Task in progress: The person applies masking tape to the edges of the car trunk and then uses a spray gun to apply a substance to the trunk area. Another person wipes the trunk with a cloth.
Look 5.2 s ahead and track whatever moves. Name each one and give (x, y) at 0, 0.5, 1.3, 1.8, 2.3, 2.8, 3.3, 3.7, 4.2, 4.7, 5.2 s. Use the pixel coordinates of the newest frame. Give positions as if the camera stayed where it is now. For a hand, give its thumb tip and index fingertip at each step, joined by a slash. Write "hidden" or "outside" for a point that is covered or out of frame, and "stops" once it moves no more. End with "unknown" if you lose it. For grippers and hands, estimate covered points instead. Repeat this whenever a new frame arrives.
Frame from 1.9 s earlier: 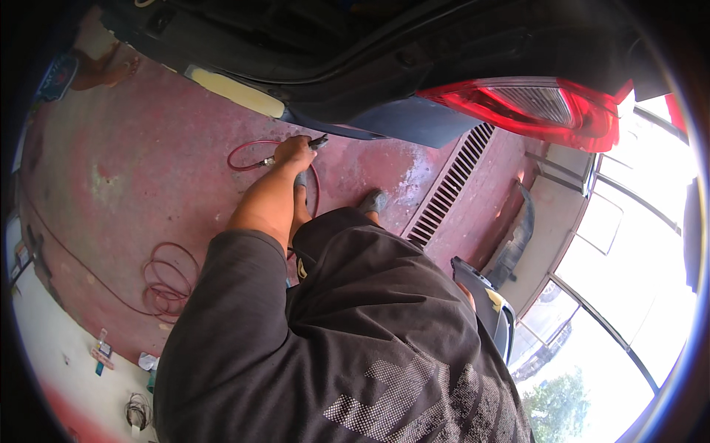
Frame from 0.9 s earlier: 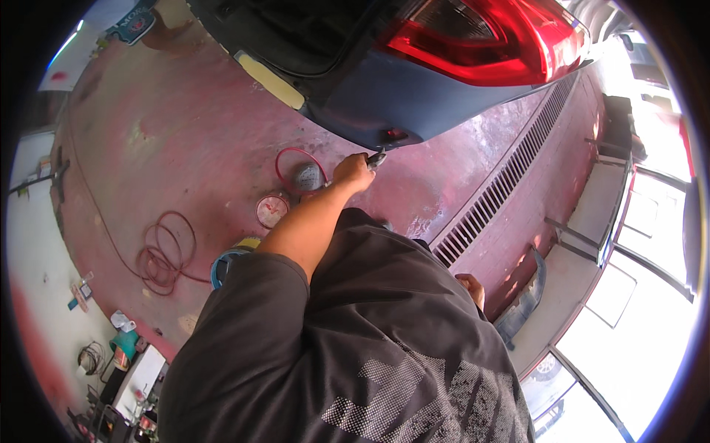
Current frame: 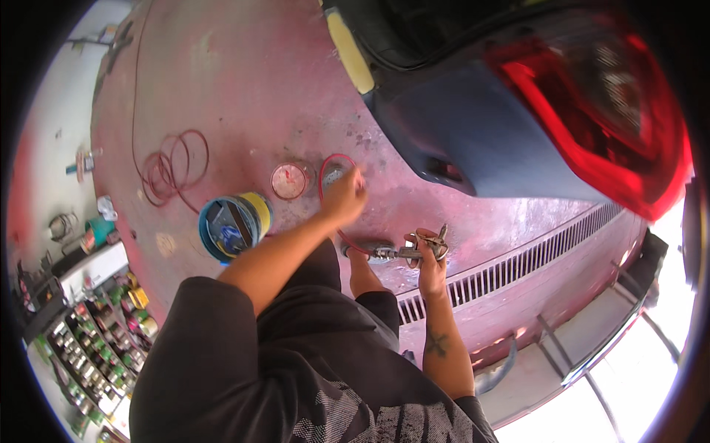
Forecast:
metal air blow gun with red hose: (433, 246) (399, 209) (407, 196) (379, 144) (374, 122) (362, 107) (360, 95) (366, 79) (357, 90) (366, 139) (407, 183)
white masking tape roll: (413, 250) hidden hidden hidden hidden hidden hidden (415, 304) (400, 314) (404, 333) (421, 360)
left hand: (365, 192)/(364, 167) (386, 138)/(373, 110) (358, 130)/(371, 104) (359, 133)/(376, 109) (366, 127)/(375, 92) (346, 115)/(363, 100) (359, 106)/(349, 107) (365, 86)/(361, 89) (351, 102)/(346, 103) (368, 153)/(360, 152) (413, 196)/(401, 196)
right hand: (422, 241)/(418, 232) (389, 209)/(395, 211) (394, 191)/(392, 200) (365, 135)/(362, 153) (365, 111)/(353, 127) (368, 88)/(353, 105) (346, 165)/(368, 164) (382, 283)/(404, 281) (368, 301)/(388, 295) (376, 321)/(394, 314) (398, 349)/(412, 344)

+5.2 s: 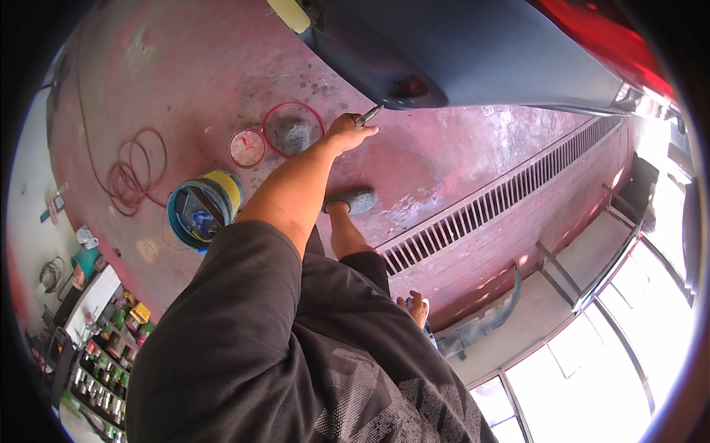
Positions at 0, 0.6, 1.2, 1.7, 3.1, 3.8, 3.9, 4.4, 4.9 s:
metal air blow gun with red hose: (366, 116) (379, 113) (381, 113) outside (360, 144) (433, 124) (454, 123) (500, 117) (577, 129)
white masking tape roll: (425, 308) (443, 296) (452, 309) hidden (393, 272) (393, 292) (395, 294) (398, 298) (402, 301)
left hand: (376, 128)/(363, 131) (404, 135)/(393, 137) (403, 126)/(378, 139) (407, 21)/(363, 35) (358, 167)/(340, 165) (430, 142)/(418, 130) (449, 141)/(438, 129) (498, 134)/(487, 122) (570, 146)/(561, 136)
right hand: (398, 300)/(412, 292) (419, 292)/(431, 283) (433, 297)/(443, 292) (387, 278)/(390, 273) (384, 274)/(385, 269) (387, 290)/(385, 287) (390, 292)/(387, 289) (394, 296)/(391, 294) (399, 298)/(396, 295)

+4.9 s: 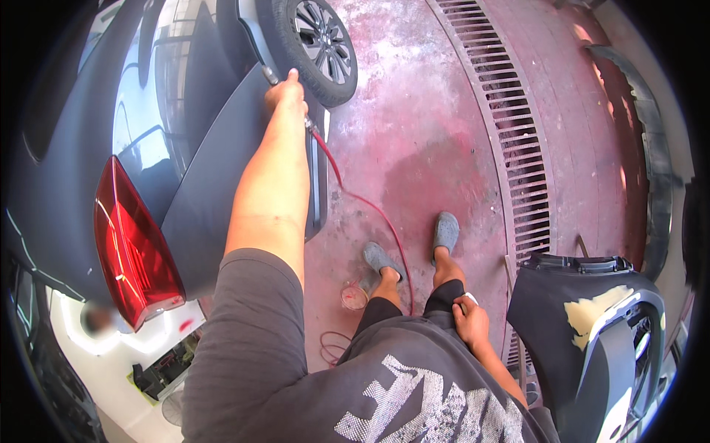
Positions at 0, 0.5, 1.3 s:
metal air blow gun with red hose: (272, 78) (375, 245) (320, 390)
white masking tape roll: (469, 300) (467, 290) (331, 353)
left hand: (299, 73)/(294, 85) (390, 246)/(381, 240) (325, 400)/(302, 368)
right hand: (457, 305)/(459, 302) (450, 301)/(450, 291) (339, 371)/(331, 361)

